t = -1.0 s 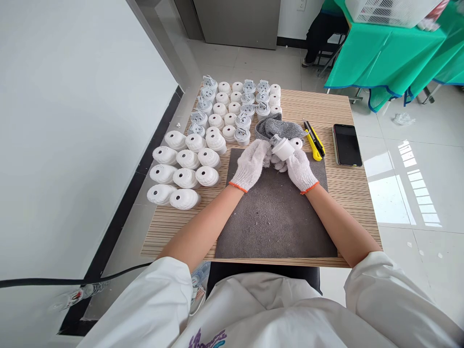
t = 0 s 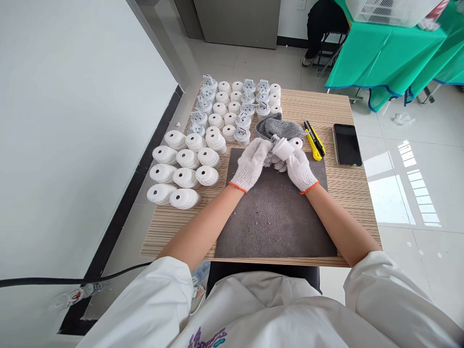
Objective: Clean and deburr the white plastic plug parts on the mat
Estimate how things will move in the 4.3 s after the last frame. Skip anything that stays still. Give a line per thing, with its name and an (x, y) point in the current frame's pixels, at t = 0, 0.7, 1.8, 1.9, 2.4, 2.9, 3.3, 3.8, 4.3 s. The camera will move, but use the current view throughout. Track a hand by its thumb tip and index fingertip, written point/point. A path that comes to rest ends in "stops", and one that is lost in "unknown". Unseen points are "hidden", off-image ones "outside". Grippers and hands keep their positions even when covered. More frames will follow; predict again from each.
white plastic plug part: (282, 148) (279, 151) (269, 145) stops
left hand: (266, 141)/(266, 153) (285, 158)/(275, 136) (265, 145)/(268, 133) (266, 146)/(269, 134) (267, 146)/(271, 137) (268, 151)/(273, 133) stops
right hand: (278, 145)/(271, 147) (276, 148)/(276, 137) (273, 148)/(272, 134) (273, 148)/(271, 134) (271, 150)/(273, 134) (269, 154)/(276, 133) (268, 155)/(275, 135) (267, 154)/(273, 133) (265, 158)/(275, 132)

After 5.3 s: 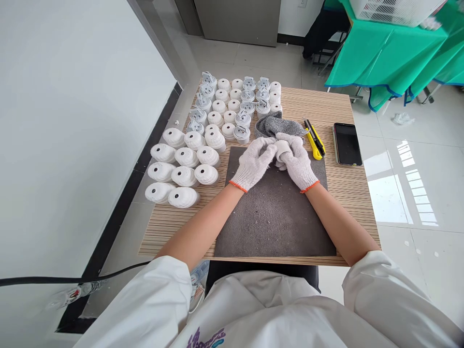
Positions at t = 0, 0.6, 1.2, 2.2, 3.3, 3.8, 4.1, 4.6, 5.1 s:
white plastic plug part: (282, 150) (282, 149) (282, 149) (285, 148) (289, 143) (292, 143) (289, 143) (284, 148) (289, 143)
left hand: (272, 145)/(276, 145) (270, 144)/(273, 150) (272, 145)/(274, 148) (272, 146)/(278, 144) (277, 155)/(279, 154) (280, 157)/(275, 138) (277, 152)/(276, 135) (273, 147)/(278, 140) (275, 153)/(281, 149)
right hand: (276, 150)/(275, 136) (277, 149)/(276, 140) (277, 148)/(277, 141) (292, 132)/(272, 150) (295, 133)/(278, 142) (308, 129)/(281, 137) (301, 132)/(281, 143) (292, 136)/(280, 149) (299, 131)/(283, 146)

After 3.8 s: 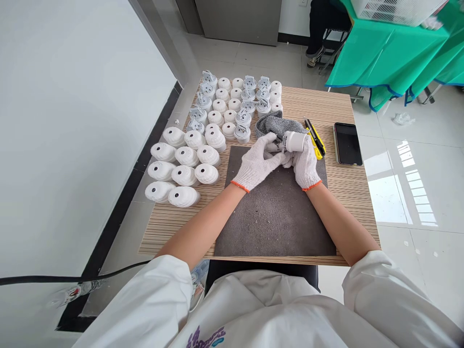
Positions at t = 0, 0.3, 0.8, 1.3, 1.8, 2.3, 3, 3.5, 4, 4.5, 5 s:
white plastic plug part: (293, 142) (290, 142) (284, 148) (290, 142) (291, 142) (278, 150) (280, 148) (286, 144) (285, 144) (279, 149) (278, 152)
left hand: (281, 157)/(276, 137) (277, 152)/(277, 135) (273, 146)/(279, 140) (276, 153)/(281, 148) (274, 149)/(275, 137) (263, 141)/(267, 134) (262, 149)/(269, 132) (266, 142)/(269, 141) (264, 148)/(275, 136) (265, 144)/(271, 132) (270, 141)/(273, 144)
right hand: (309, 128)/(282, 136) (301, 131)/(281, 143) (293, 135)/(280, 149) (300, 130)/(283, 145) (300, 131)/(280, 144) (274, 152)/(273, 138) (277, 149)/(276, 134) (283, 142)/(284, 128) (280, 145)/(281, 130) (276, 150)/(274, 136) (275, 151)/(269, 136)

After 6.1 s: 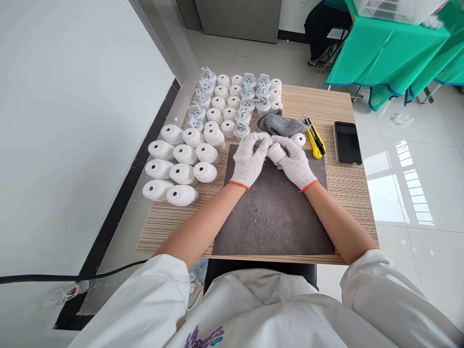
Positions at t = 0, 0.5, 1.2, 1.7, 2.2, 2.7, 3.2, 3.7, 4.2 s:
white plastic plug part: (276, 153) (277, 152) (277, 152) (276, 152) (276, 153) (279, 151) (280, 148) stops
left hand: (266, 140)/(268, 139) (267, 141)/(274, 142) (265, 140)/(269, 138) (265, 139)/(265, 146) (266, 137)/(262, 151) (268, 138)/(263, 154) (266, 140)/(263, 153) (265, 140)/(269, 148) (267, 141)/(266, 149)
right hand: (273, 153)/(269, 139) (274, 152)/(270, 143) (275, 152)/(269, 139) (274, 152)/(270, 137) (275, 154)/(271, 142) (280, 152)/(273, 142) (281, 148)/(277, 138) (281, 142)/(282, 136) (280, 144)/(281, 136)

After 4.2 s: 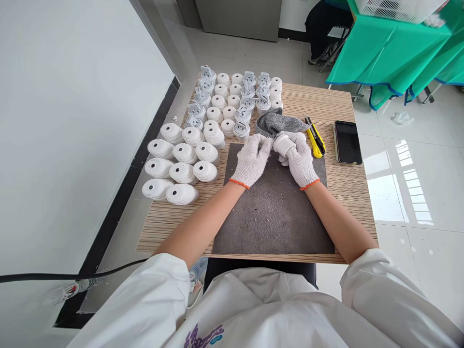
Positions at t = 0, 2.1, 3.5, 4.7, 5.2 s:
white plastic plug part: (283, 144) (280, 149) (292, 146) (287, 145) (284, 144)
left hand: (268, 140)/(266, 148) (270, 134)/(271, 140) (279, 148)/(279, 147) (272, 144)/(272, 143) (268, 140)/(270, 149)
right hand: (281, 143)/(281, 135) (274, 145)/(275, 139) (298, 132)/(278, 142) (278, 133)/(277, 138) (280, 136)/(282, 135)

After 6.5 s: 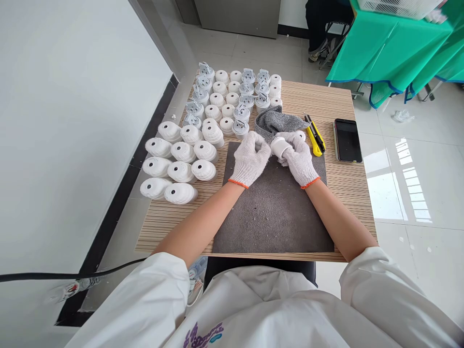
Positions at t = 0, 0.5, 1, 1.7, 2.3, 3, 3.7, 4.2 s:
left hand: (262, 146)/(262, 147) (262, 145)/(262, 147) (264, 146)/(264, 146) (264, 138)/(265, 145) (267, 138)/(272, 136) (263, 140)/(267, 142) (263, 140)/(265, 147) (261, 141)/(265, 146)

